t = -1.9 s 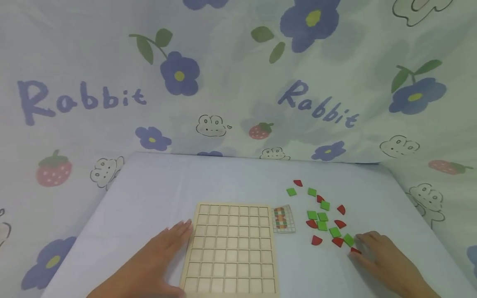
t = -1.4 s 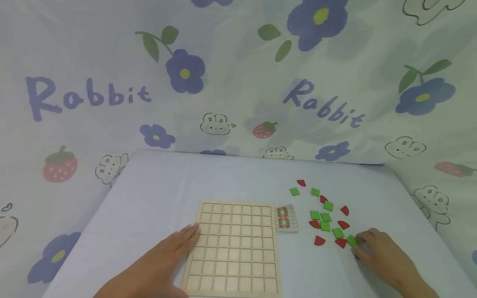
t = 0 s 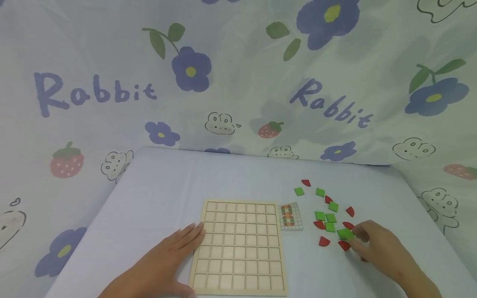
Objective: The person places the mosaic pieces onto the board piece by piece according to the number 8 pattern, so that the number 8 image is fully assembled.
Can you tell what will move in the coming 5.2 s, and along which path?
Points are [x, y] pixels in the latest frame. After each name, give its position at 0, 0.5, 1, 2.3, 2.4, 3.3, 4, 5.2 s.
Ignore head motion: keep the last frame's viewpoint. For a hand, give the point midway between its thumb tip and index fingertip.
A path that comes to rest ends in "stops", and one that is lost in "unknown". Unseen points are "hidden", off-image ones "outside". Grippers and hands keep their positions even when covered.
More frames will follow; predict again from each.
green square mosaic tile: [347, 235] [319, 221] [271, 208] [241, 207] stops
right hand: [345, 241] [316, 229] [268, 213] [237, 208] [237, 208] [270, 210] [320, 234] [318, 242]

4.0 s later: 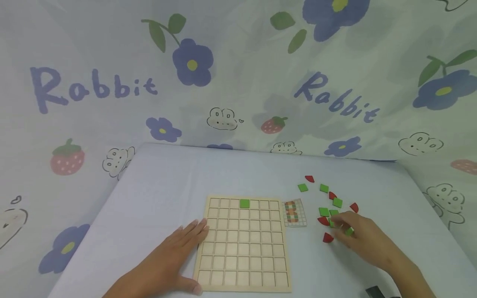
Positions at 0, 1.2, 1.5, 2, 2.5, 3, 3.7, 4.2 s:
red quarter-circle mosaic tile: [328, 238] [328, 236] [328, 236] [328, 235] [328, 235] [329, 237] [322, 230] [299, 214]
right hand: [324, 231] [322, 239] [323, 240] [322, 238] [323, 239] [325, 239] [318, 232] [296, 215]

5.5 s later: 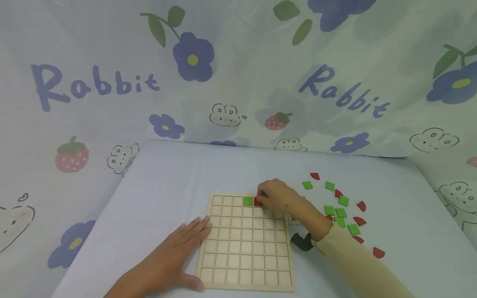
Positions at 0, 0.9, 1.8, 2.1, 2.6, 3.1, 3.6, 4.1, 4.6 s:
green square mosaic tile: [341, 222] [341, 222] [341, 222] [341, 222] [341, 221] [341, 220] [342, 221] [337, 217] [296, 211]
right hand: [250, 201] [256, 204] [331, 218] [341, 225] [337, 227] [337, 225] [338, 226] [332, 223] [292, 215]

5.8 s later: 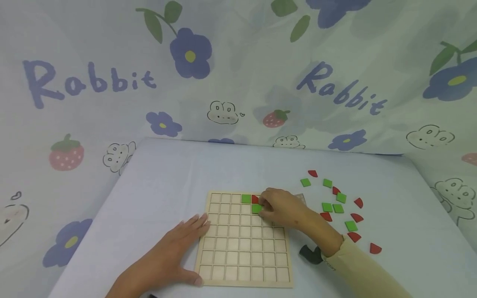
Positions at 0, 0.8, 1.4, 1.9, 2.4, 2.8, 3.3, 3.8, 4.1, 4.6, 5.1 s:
red quarter-circle mosaic tile: [355, 237] [355, 237] [355, 237] [355, 237] [355, 237] [355, 237] [355, 236] [350, 234] [334, 227] [283, 220] [259, 217]
right hand: [252, 212] [251, 211] [257, 212] [284, 217] [328, 226] [344, 238] [348, 242] [347, 237] [330, 233] [282, 225] [256, 220]

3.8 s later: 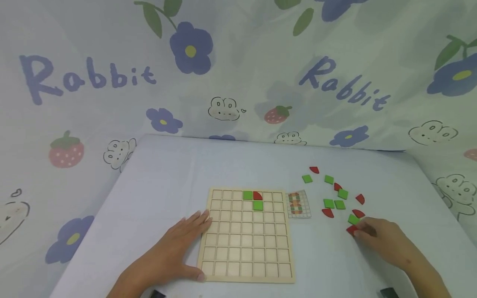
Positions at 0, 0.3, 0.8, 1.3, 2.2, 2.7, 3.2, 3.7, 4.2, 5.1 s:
red quarter-circle mosaic tile: [352, 230] [336, 224] [285, 217] [261, 214] [257, 216] stops
right hand: [348, 234] [331, 229] [284, 222] [258, 216] [256, 221] [252, 223] [251, 217] [246, 214] [250, 217] [249, 219]

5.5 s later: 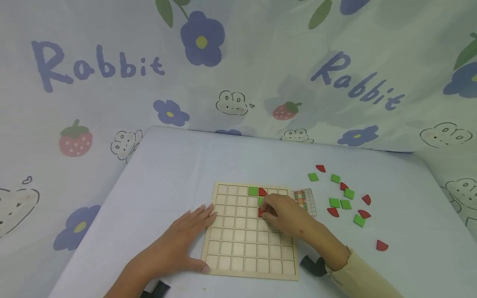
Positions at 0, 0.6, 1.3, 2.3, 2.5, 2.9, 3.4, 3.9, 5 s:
green square mosaic tile: [359, 220] [359, 220] hidden [362, 224] [361, 224] [361, 224] [358, 228] [342, 223] [254, 210]
right hand: [254, 216] [279, 219] [335, 224] [358, 229] [358, 229] [358, 231] [355, 238] [338, 231] [253, 215]

